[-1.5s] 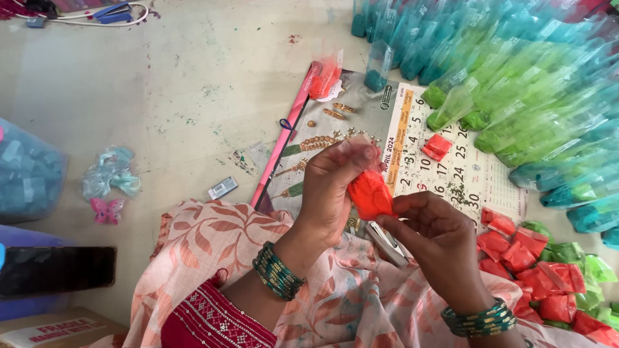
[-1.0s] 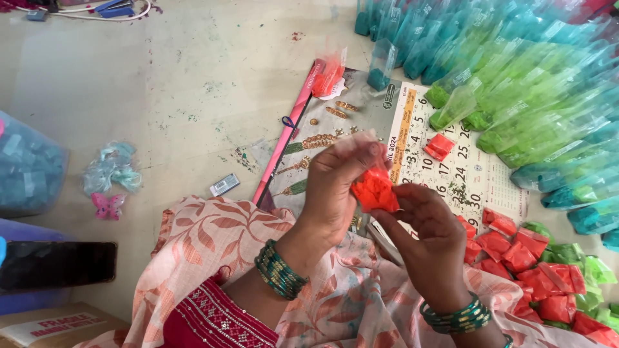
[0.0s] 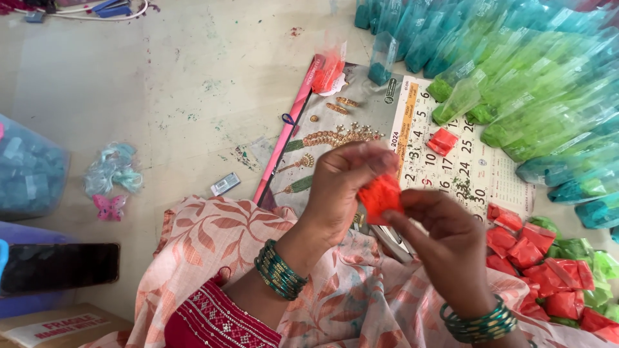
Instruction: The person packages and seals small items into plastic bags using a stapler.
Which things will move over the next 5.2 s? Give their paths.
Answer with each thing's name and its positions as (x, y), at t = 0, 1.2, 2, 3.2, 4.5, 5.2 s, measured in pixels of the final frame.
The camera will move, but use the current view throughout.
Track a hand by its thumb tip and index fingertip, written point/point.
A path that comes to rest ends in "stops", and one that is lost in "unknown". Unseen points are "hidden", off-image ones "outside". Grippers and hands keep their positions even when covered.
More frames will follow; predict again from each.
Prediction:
small plastic bag of orange powder: (380, 196) (414, 229) (426, 225) (409, 220) (422, 218) (467, 223)
left hand: (386, 161)/(389, 154) (415, 187)/(423, 177) (422, 190)/(428, 177) (416, 189)/(424, 172) (417, 193)/(424, 182) (449, 228)/(458, 207)
right hand: (397, 220)/(400, 200) (447, 198)/(442, 183) (446, 194)/(447, 177) (440, 195)/(434, 185) (460, 202)/(442, 185) (510, 197)/(511, 195)

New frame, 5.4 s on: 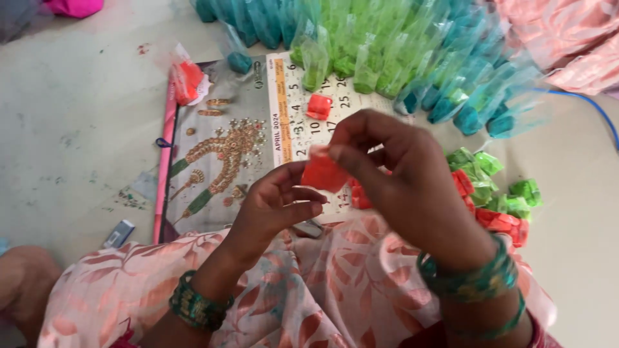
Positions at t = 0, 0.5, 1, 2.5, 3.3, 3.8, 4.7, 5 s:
small plastic bag of orange powder: (324, 171) (321, 162) (312, 158) (289, 212) (280, 212) (271, 203) (304, 193) (308, 182)
left hand: (314, 207)/(313, 168) (280, 173)/(286, 159) (269, 170)/(274, 160) (283, 180)/(288, 173) (268, 178)/(277, 175) (267, 178)/(263, 166) (251, 172)/(247, 158) (252, 170)/(250, 159)
right hand: (335, 153)/(335, 151) (336, 154)/(339, 148) (323, 158)/(328, 152) (294, 175)/(290, 169) (302, 187)/(290, 179) (288, 184)/(280, 171) (312, 188)/(314, 184) (319, 179)/(319, 176)

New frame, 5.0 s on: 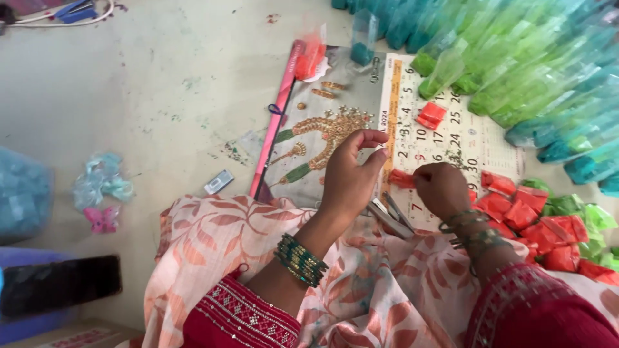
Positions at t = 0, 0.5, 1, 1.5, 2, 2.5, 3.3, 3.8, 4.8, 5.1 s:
small plastic bag of orange powder: (402, 179) (403, 165) (403, 162) (405, 149) (412, 155) (395, 166) (402, 158) (401, 158) (402, 157) (407, 152)
left hand: (385, 152)/(384, 141) (383, 159)/(382, 150) (387, 164)/(385, 156) (382, 169)/(381, 162) (384, 167)/(382, 161) (378, 168)/(375, 164) stops
right hand: (417, 179)/(415, 176) (416, 153)/(414, 153) (415, 161)/(415, 162) (419, 138)/(419, 140) (426, 154)/(426, 158) (410, 156)/(410, 159) (413, 159)/(412, 163) (414, 156)/(414, 162) (420, 152)/(422, 151) (422, 150)/(421, 147)

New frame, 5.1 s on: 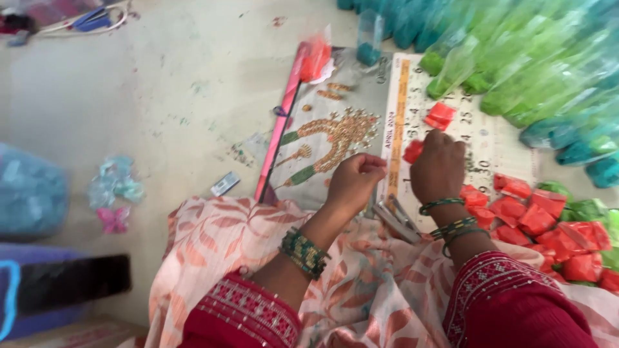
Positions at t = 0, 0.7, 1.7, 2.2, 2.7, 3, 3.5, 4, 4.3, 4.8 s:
small plastic bag of orange powder: (413, 152) (416, 155) (417, 175) (410, 183) (401, 185) (400, 185) (401, 178) (401, 182) (404, 184) (403, 177)
left hand: (384, 170)/(383, 167) (385, 169)/(385, 165) (415, 179)/(412, 157) (408, 166)/(413, 159) (397, 160)/(405, 164) (387, 154)/(399, 162) (395, 159)/(402, 153) (391, 150)/(402, 153) (399, 165)/(407, 157) (398, 166)/(406, 165)
right hand: (428, 150)/(427, 148) (429, 144)/(430, 148) (432, 159)/(435, 152) (429, 162)/(428, 155) (423, 169)/(421, 158) (423, 176)/(412, 160) (424, 172)/(416, 160) (425, 170)/(419, 158) (424, 171)/(416, 160) (424, 166)/(421, 156)

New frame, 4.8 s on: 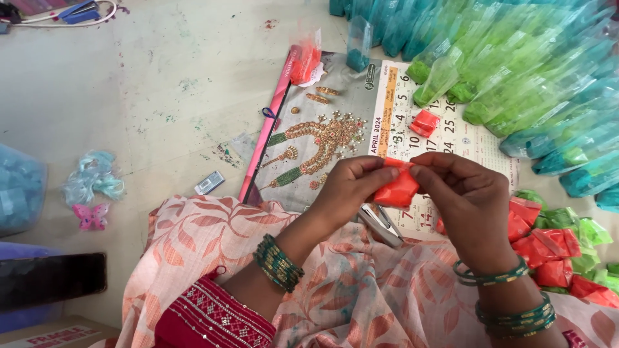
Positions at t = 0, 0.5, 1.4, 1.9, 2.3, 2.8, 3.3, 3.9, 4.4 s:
small plastic bag of orange powder: (397, 185) (388, 188) (384, 189) (375, 169) (379, 162) (367, 162) (370, 164) (382, 169) (380, 171)
silver stapler: (381, 226) (381, 226) (381, 226) (381, 226) (381, 226) (378, 215) (416, 197) (405, 199) (411, 197)
left hand: (392, 173)/(400, 172) (375, 161)/(387, 171) (383, 177)/(387, 169) (394, 165)/(394, 157) (390, 155)/(388, 148) (377, 149)/(377, 142) (381, 157)/(382, 151) (395, 172)/(396, 166) (393, 192)/(395, 175)
right hand: (418, 174)/(415, 163) (413, 185)/(405, 169) (394, 191)/(397, 178) (403, 180)/(400, 171) (399, 175)/(402, 173) (376, 230)/(388, 208) (414, 209)/(402, 185) (389, 211)/(384, 188) (395, 206)/(397, 182)

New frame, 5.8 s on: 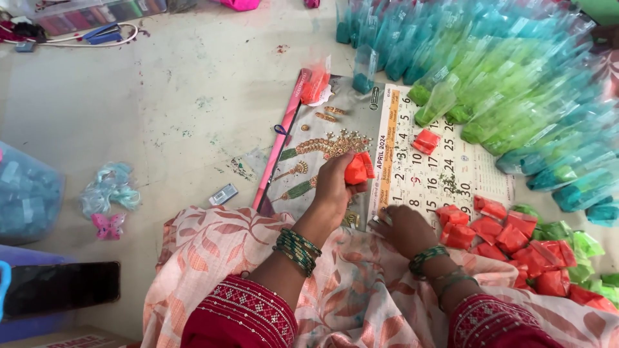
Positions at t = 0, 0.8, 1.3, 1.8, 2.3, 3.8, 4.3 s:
silver stapler: (380, 222) (391, 231) stops
small plastic bag of orange powder: (314, 85) (314, 85) (306, 87) (376, 147) (401, 162) (420, 173) (409, 169)
left hand: (347, 153)/(356, 158) (384, 177)/(391, 179) (332, 156)/(338, 156) (352, 150)/(375, 158) (399, 187)/(400, 154) (394, 179)/(403, 183) (388, 178)/(400, 177)
right hand: (372, 224)/(383, 218) (410, 178)/(411, 171) (305, 100)/(310, 79) (423, 160)/(406, 139) (443, 176)/(432, 153) (473, 153)/(462, 168) (439, 175)/(469, 149)

